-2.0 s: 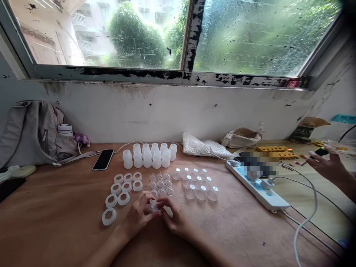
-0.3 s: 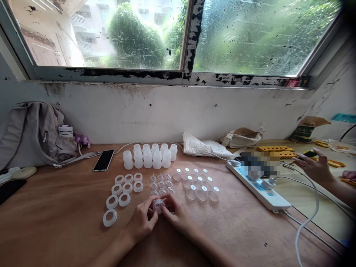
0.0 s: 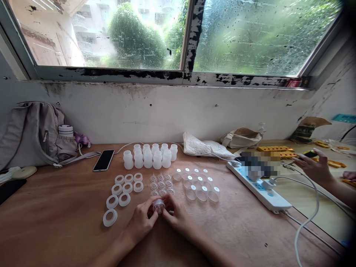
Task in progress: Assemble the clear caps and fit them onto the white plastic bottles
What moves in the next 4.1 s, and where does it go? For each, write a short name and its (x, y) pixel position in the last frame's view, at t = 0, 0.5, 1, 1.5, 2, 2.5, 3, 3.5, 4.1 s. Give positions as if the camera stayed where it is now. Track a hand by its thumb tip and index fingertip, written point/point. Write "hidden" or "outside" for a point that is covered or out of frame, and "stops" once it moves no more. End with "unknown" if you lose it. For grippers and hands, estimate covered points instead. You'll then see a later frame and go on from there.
white screw ring with clear teat: (159, 205) (159, 205) (160, 209) (160, 210) (160, 212) (160, 212) (160, 210) stops
left hand: (158, 209)/(162, 199) (160, 210)/(160, 203) (159, 203)/(160, 207) (160, 204)/(159, 208) (160, 206)/(157, 210) (161, 206)/(158, 210) (161, 210)/(163, 206) (159, 208)/(160, 203) (160, 209)/(160, 207)
right hand: (161, 208)/(160, 203) (162, 208)/(161, 206) (161, 203)/(163, 208) (161, 204)/(162, 208) (160, 207)/(165, 212) (160, 206)/(164, 211) (161, 205)/(165, 208) (162, 209)/(161, 205) (162, 208)/(164, 209)

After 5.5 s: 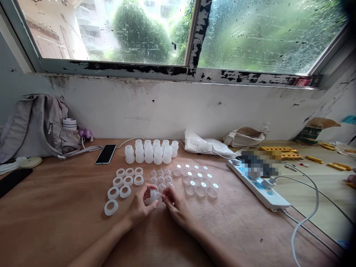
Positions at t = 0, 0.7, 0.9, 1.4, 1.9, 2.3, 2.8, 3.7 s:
white screw ring with clear teat: (155, 196) (162, 197) (161, 194) (163, 189) (169, 184) (168, 187) (169, 188) (168, 191)
white plastic bottle: (130, 155) (130, 155) (129, 154) (132, 159) (154, 190) (153, 191) (153, 192) (152, 194)
left hand: (157, 201)/(156, 190) (140, 175)/(141, 169) (133, 158)/(125, 149) (133, 156)/(128, 151) (156, 194)/(157, 184) (156, 194)/(157, 185) (156, 195)/(157, 185) (155, 198)/(157, 188)
right hand: (163, 195)/(164, 198) (168, 192)/(170, 200) (168, 192)/(168, 197) (171, 188)/(170, 193) (179, 181)/(178, 181) (177, 183)/(176, 183) (177, 183)/(176, 189) (174, 185)/(178, 194)

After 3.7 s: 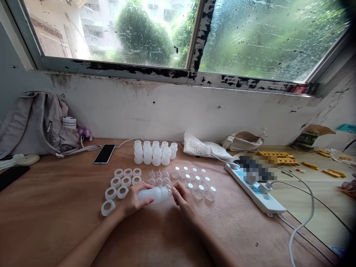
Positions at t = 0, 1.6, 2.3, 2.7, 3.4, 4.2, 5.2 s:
white screw ring with clear teat: (166, 193) (163, 183) (150, 168) (158, 176) (161, 182) (166, 196) (168, 201)
white plastic bottle: (150, 196) (156, 199) (144, 182) (145, 184) (145, 185) (148, 196) (150, 200)
clear dome cap: (175, 174) (175, 174) (176, 172) (173, 169) (168, 183) (173, 198) (174, 204)
left hand: (153, 199)/(155, 190) (163, 211)/(161, 203) (149, 184)/(148, 178) (151, 187)/(147, 178) (149, 191)/(146, 182) (151, 204)/(148, 192) (152, 208)/(149, 195)
right hand: (172, 187)/(176, 196) (156, 181)/(158, 182) (178, 171)/(173, 167) (179, 166)/(178, 166) (171, 180)/(171, 183) (171, 178)/(164, 190) (165, 187)/(165, 195)

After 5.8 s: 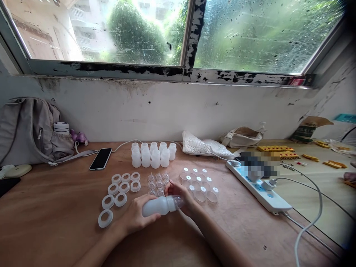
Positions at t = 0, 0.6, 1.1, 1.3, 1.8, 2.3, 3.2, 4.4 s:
white screw ring with clear teat: (171, 203) (158, 189) (117, 153) (118, 151) (124, 149) stops
white plastic bottle: (155, 208) (146, 195) (121, 161) (122, 158) (126, 159) stops
clear dome cap: (178, 202) (162, 188) (115, 151) (118, 148) (124, 146) stops
white screw ring: (105, 218) (105, 218) (105, 218) (105, 218) (105, 218) (105, 219) (159, 195) (157, 195)
clear silicone teat: hidden hidden hidden hidden hidden (169, 192) (166, 189) (158, 194)
left hand: (159, 216)/(160, 200) (152, 200)/(146, 186) (127, 166)/(122, 160) (127, 165)/(123, 159) (128, 164)/(120, 153) (112, 210)/(109, 202) (160, 201)/(160, 189) (154, 199)/(153, 190)
right hand: (172, 180)/(168, 192) (172, 180)/(167, 187) (170, 183)/(167, 187) (169, 183)/(167, 188) (170, 183)/(172, 192) (168, 190)/(168, 184) (170, 192)/(165, 186) (159, 194)/(159, 191)

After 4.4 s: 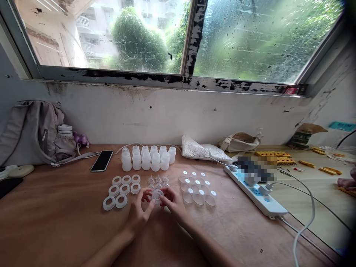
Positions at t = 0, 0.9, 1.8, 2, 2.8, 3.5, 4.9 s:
clear silicone teat: (158, 196) (156, 199) (155, 202) (155, 202) (156, 202) (156, 200) (157, 197)
left hand: (154, 200)/(153, 192) (152, 203)/(154, 197) (153, 199)/(153, 202) (153, 199)/(153, 203) (154, 200)/(154, 202) (155, 204)/(155, 198) (156, 202)/(153, 194)
right hand: (159, 196)/(159, 193) (158, 202)/(156, 198) (156, 199)/(158, 202) (156, 198)/(158, 203) (156, 198)/(157, 201) (159, 202)/(158, 200) (161, 193)/(161, 197)

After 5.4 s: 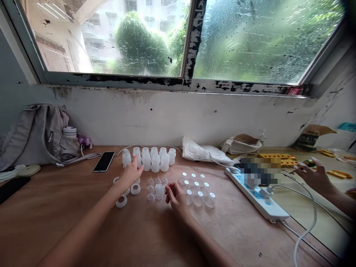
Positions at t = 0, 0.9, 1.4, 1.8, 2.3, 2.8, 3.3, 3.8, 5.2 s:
white screw ring: (159, 190) (161, 189) (161, 186) (159, 193) (157, 197) (157, 199) (156, 198) (158, 198) (149, 187)
clear silicone teat: (164, 190) (164, 189) (165, 187) (162, 191) (161, 195) (160, 196) (160, 195) (162, 194) (151, 181)
white plastic bottle: (137, 162) (137, 196) (139, 193) (146, 200) (146, 204) (146, 206) (142, 213) (143, 217) (142, 197)
left hand: (143, 167)/(140, 161) (133, 194)/(136, 193) (144, 195)/(141, 183) (146, 205)/(147, 192) (147, 209)/(149, 194) (150, 213)/(151, 198) (150, 206)/(153, 203) (147, 197)/(158, 210) (148, 199)/(144, 190)
right hand: (168, 186)/(168, 190) (168, 187)/(168, 190) (169, 186)/(169, 188) (165, 190)/(163, 193) (163, 192)/(165, 198) (161, 192)/(162, 196) (163, 191)/(161, 191) (165, 192)/(162, 189) (167, 189)/(160, 184)

